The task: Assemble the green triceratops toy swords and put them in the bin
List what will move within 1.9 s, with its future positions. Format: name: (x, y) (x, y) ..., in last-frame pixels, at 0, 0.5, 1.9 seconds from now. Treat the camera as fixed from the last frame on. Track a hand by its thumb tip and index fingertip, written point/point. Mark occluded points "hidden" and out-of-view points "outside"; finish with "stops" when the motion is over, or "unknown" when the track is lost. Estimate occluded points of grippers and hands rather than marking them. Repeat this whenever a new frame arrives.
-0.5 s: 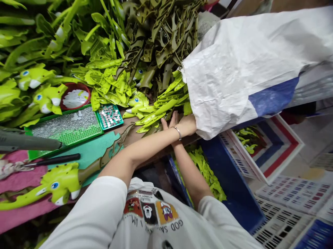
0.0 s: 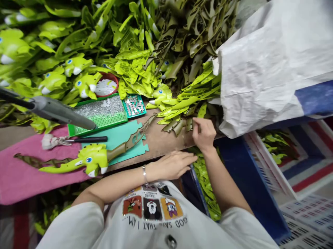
left hand: (189, 166)/(196, 158) (107, 163)/(105, 158) (130, 158)/(124, 151)
right hand: (194, 123)/(190, 119) (181, 109)/(180, 110) (132, 156)/(139, 143)

